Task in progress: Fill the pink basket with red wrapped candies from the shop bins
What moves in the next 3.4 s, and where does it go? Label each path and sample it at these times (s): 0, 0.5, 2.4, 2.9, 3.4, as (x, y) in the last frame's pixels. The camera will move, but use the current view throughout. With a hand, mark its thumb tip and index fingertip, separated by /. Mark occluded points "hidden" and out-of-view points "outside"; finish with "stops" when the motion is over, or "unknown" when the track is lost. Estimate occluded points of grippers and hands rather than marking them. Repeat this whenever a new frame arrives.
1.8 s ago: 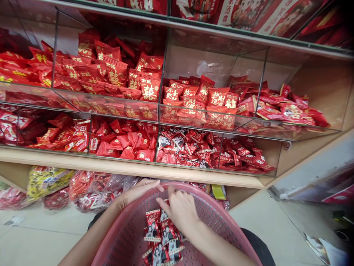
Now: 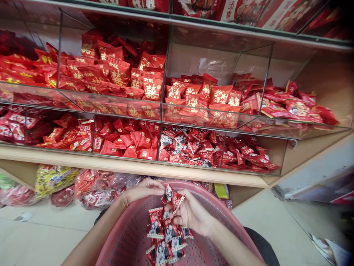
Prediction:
red candy with couple picture: (173, 197) (170, 201) (198, 226) (195, 222) hidden
left hand: (164, 193)/(167, 194) (164, 197)/(161, 198) (164, 189)/(167, 190) stops
right hand: (178, 192)/(168, 203) (175, 196)/(175, 199) (211, 221)/(202, 222) (200, 207)/(194, 211) unknown

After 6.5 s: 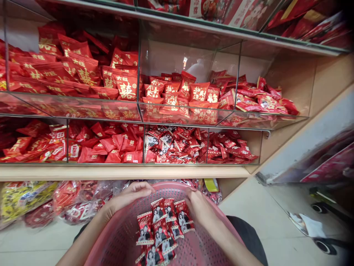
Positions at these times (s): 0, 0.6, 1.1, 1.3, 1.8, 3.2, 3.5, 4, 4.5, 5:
pink plastic basket: (166, 233) (165, 227) (166, 226) (166, 227) (165, 232) (164, 232) (165, 228) (166, 226) (168, 224) (166, 226)
red candy with couple picture: hidden (193, 146) (196, 143) (197, 141) (186, 192) (179, 212) stops
right hand: (188, 197)/(185, 198) (193, 150)/(193, 147) (201, 142)/(198, 142) (203, 141)/(201, 142) (195, 186)/(194, 191) (188, 213)/(189, 212) (183, 214)/(181, 213) (194, 179)/(193, 179) (194, 156)/(197, 154) (197, 155)/(196, 155)

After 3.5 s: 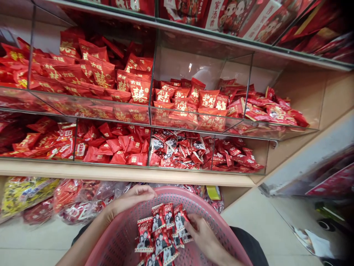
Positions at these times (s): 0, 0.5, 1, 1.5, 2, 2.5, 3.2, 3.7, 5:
red candy with couple picture: hidden hidden (197, 155) (197, 156) (198, 156) (181, 180) (157, 202) (154, 214) (149, 213)
left hand: (154, 196)/(157, 198) (155, 195)/(158, 197) (157, 192)/(159, 195) (156, 190)/(159, 192) (156, 190)/(160, 191) (156, 187)/(158, 196) (155, 193)/(155, 198) (156, 197)/(156, 199) (154, 198)/(152, 199)
right hand: (185, 221)/(183, 220) (199, 185)/(197, 185) (199, 162)/(202, 160) (203, 161)/(201, 161) (208, 162)/(209, 159) (194, 190)/(191, 181) (168, 210)/(164, 201) (160, 216)/(161, 232) (156, 216)/(152, 240)

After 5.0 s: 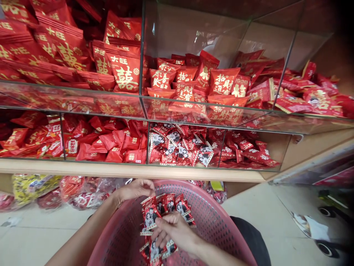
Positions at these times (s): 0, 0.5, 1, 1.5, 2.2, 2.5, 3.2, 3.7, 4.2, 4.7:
pink plastic basket: (171, 231) (171, 234) (171, 235) (170, 236) (169, 236) (168, 228) (169, 223) (169, 228) stops
red candy with couple picture: (150, 212) (148, 209) (150, 206) (180, 215) (177, 223) (176, 223) (177, 228) stops
red candy with couple picture: hidden hidden hidden hidden hidden hidden (188, 152) (186, 154) (161, 198) (162, 196)
left hand: (155, 196)/(153, 195) (156, 194)/(155, 195) (157, 190)/(158, 193) (156, 184)/(160, 191) (156, 184)/(160, 192) (156, 185)/(160, 192) (156, 185)/(159, 192) (156, 186)/(159, 194) (158, 194)/(159, 198) (156, 193)/(158, 199)
right hand: (156, 217)/(154, 238) (148, 210)/(157, 215) (150, 204)/(159, 207) (180, 207)/(190, 216) (179, 216)/(183, 225) (184, 207)/(188, 216) (186, 157)/(187, 149) (185, 169)/(185, 155) (164, 206)/(160, 194) (173, 196)/(173, 197)

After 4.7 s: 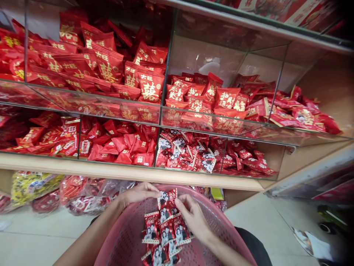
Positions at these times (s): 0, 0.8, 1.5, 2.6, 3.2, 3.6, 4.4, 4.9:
red candy with couple picture: (168, 199) (167, 196) (188, 214) (181, 209) stops
red candy with couple picture: hidden hidden hidden hidden (204, 160) (203, 161) (172, 205) (168, 202)
left hand: (161, 196)/(162, 202) (161, 203)/(161, 204) (164, 198)/(165, 199) (164, 197)/(166, 197) (163, 197)/(165, 197) (163, 197)/(165, 197) (162, 192)/(161, 204) (161, 203)/(160, 206)
right hand: (178, 200)/(178, 201) (179, 193)/(178, 201) (194, 199)/(195, 208) (195, 190)/(193, 194) (203, 163)/(200, 153) (206, 163)/(200, 153) (175, 210)/(170, 197) (171, 207)/(171, 191)

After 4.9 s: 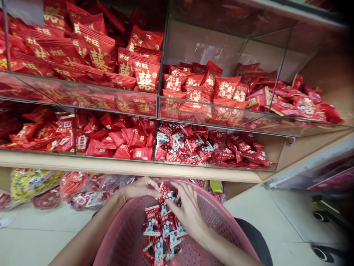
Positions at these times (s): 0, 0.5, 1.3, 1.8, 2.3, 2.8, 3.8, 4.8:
red candy with couple picture: (167, 195) (171, 195) (167, 202) (167, 203) (164, 204) (162, 207) (157, 212) (157, 211)
left hand: (160, 197)/(160, 199) (161, 196)/(160, 198) (162, 197)/(162, 197) (161, 196)/(159, 198) (162, 196)/(160, 198) (162, 189)/(164, 192) stops
right hand: (171, 200)/(170, 184) (175, 203)/(177, 212) (176, 198)/(177, 208) (176, 199)/(181, 213) (166, 201)/(166, 204) unknown

